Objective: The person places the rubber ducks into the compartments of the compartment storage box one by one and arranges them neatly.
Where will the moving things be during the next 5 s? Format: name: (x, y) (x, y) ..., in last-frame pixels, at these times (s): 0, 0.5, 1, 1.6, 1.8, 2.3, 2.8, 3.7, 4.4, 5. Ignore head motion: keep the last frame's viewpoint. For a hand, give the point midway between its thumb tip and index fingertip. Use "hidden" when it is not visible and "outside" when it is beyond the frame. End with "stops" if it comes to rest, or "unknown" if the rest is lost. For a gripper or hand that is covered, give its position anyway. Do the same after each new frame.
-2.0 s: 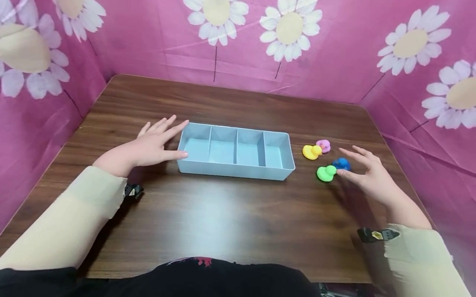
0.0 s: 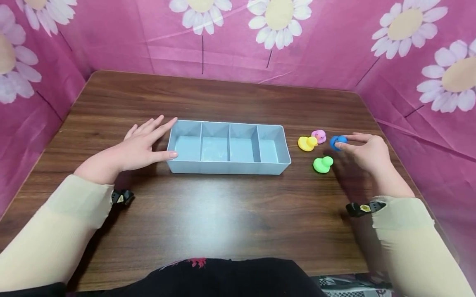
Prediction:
blue rubber duck: (338, 144) (321, 131) (301, 116) (259, 116) (246, 117) (214, 127) (192, 129) (186, 142) (187, 147) (187, 148)

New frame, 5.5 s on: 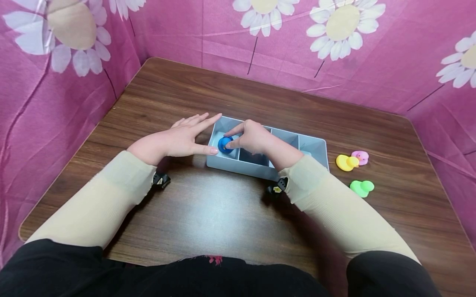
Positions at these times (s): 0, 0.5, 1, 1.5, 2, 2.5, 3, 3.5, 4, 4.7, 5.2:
green rubber duck: (361, 188) (361, 188) (361, 188) (361, 188) (364, 188) (367, 188) (368, 183) (367, 176) (362, 169) (349, 155) (335, 149)
right hand: (229, 142) (278, 114) (352, 127) (388, 164) unknown

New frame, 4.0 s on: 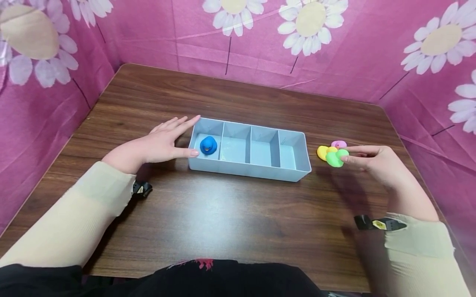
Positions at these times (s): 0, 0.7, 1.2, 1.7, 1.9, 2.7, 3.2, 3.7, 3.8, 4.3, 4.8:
green rubber duck: (336, 158) (322, 146) (309, 141) (287, 136) (278, 134) (249, 135) (239, 138) (236, 141) (235, 142) (233, 144) (232, 144)
right hand: (348, 154) (333, 143) (318, 137) (296, 132) (286, 129) (256, 129) (245, 133) (242, 136) (241, 137) (238, 138) (237, 139)

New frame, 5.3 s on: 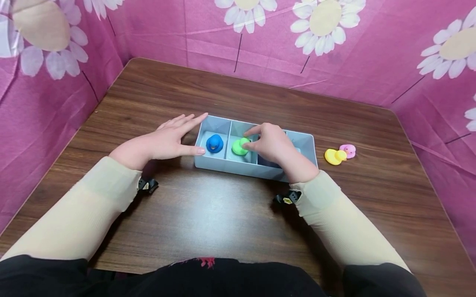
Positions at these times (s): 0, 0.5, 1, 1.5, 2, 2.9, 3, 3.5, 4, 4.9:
right hand: (247, 142) (251, 141) (247, 141) (249, 143) (247, 145) (251, 138) (255, 134) (303, 125) (362, 140) (362, 148)

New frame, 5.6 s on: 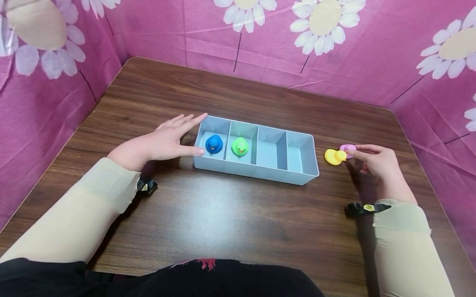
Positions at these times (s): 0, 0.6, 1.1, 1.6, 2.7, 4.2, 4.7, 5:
pink rubber duck: (348, 151) (352, 147) (349, 141) (330, 136) (283, 144) (272, 150) (268, 151) (267, 152)
right hand: (359, 149) (362, 145) (362, 138) (341, 135) (292, 142) (280, 149) (276, 150) (275, 151)

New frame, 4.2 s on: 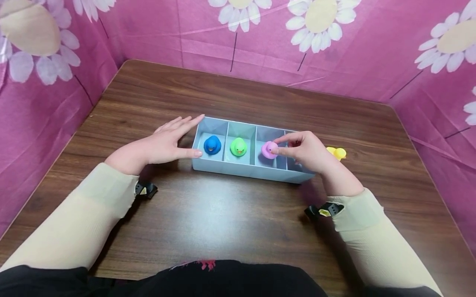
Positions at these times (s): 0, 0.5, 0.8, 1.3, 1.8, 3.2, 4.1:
right hand: (278, 149) (273, 150) (273, 151) (271, 152) (272, 151) (351, 152) (346, 155)

